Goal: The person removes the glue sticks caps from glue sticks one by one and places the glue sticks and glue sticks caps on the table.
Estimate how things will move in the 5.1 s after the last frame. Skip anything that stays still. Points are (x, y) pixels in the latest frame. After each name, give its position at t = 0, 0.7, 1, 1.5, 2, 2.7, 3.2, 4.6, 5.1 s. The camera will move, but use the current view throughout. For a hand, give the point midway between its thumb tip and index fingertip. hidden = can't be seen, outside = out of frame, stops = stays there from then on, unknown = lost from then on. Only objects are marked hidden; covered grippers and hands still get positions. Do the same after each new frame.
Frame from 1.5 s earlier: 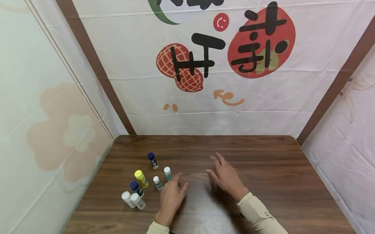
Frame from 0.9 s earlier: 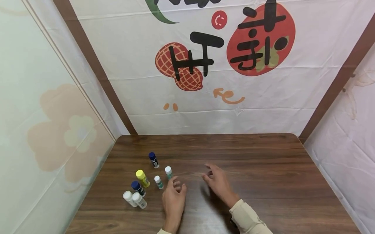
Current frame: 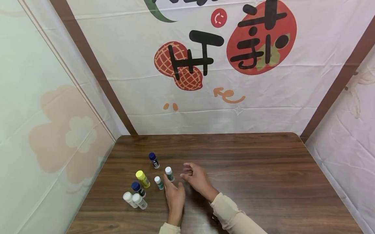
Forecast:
small green glue stick: (170, 176) (171, 176) (174, 177) (179, 173) (189, 166) (198, 162) (200, 164) (194, 156) (196, 156)
white glue stick cap: (168, 170) (170, 170) (174, 169) (180, 163) (193, 157) (204, 156) (205, 159) (225, 155) (226, 157)
left hand: (164, 179) (165, 173) (168, 172) (173, 169) (184, 163) (197, 160) (198, 166) (189, 154) (191, 154)
right hand: (174, 169) (163, 168) (165, 169) (171, 163) (182, 158) (194, 156) (194, 160) (215, 154) (219, 158)

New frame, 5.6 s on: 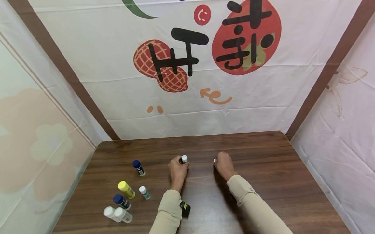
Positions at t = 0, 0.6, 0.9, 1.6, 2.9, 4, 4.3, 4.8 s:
left hand: (180, 160) (180, 161) (180, 161) (181, 160) (161, 187) (135, 196) (133, 191) (136, 185)

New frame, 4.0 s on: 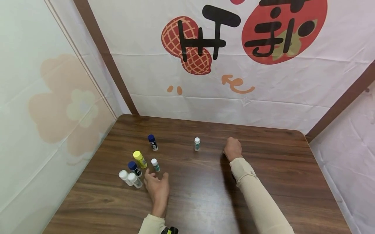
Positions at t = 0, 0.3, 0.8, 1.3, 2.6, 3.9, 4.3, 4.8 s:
small green glue stick: (156, 167) (156, 167) (156, 167) (160, 166) (200, 158) (197, 154) stops
white glue stick cap: (154, 162) (154, 162) (155, 161) (160, 161) (204, 153) (221, 146) (233, 153) (230, 156)
left hand: (149, 171) (148, 166) (151, 161) (156, 161) (197, 156) (193, 152) stops
right hand: (219, 148) (219, 148) (219, 148) (219, 148) (193, 150) (211, 143) (223, 151) (221, 155)

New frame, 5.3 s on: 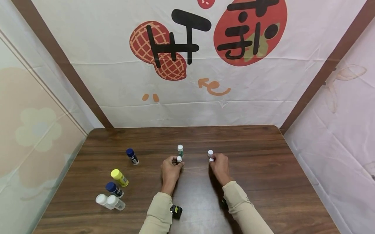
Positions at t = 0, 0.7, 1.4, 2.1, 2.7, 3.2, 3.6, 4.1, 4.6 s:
dark blue glue stick: (134, 159) (134, 159) (134, 159) (134, 159) (132, 160) (131, 161) (132, 162) (134, 164) (142, 165)
dark blue glue stick cap: (130, 152) (130, 152) (130, 152) (130, 152) (129, 154) (129, 154) (131, 155) (133, 157) (142, 159)
left hand: (174, 160) (175, 161) (161, 164) (133, 162) (122, 159) (124, 155) (128, 156) (130, 158) (139, 160)

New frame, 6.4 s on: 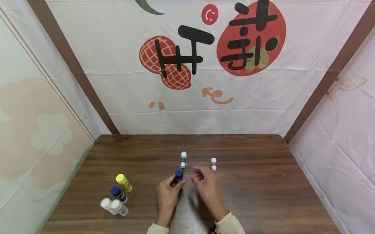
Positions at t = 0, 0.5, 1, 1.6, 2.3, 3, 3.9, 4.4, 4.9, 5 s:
dark blue glue stick: (176, 181) (183, 181) (187, 183) (185, 180) (178, 179) (179, 178) stops
dark blue glue stick cap: (179, 174) (188, 174) (193, 175) (200, 171) (219, 174) (216, 175) stops
left hand: (175, 176) (182, 177) (183, 178) (182, 179) (176, 177) stops
right hand: (185, 172) (180, 173) (183, 173) (188, 169) (209, 173) (207, 176) (208, 179) stops

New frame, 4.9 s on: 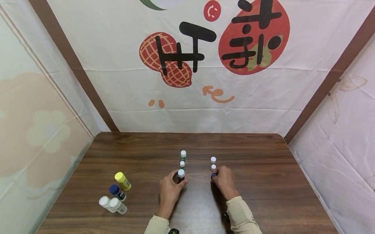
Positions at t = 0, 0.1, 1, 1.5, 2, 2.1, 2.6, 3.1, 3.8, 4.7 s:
yellow glue stick: (123, 181) (123, 181) (123, 181) (123, 181) (123, 181) (123, 181) (123, 178) (122, 176) (136, 173) (159, 171)
left hand: (177, 175) (175, 176) (143, 179) (127, 183) (117, 180) (116, 180) (116, 178) (114, 175) (132, 172) (153, 170)

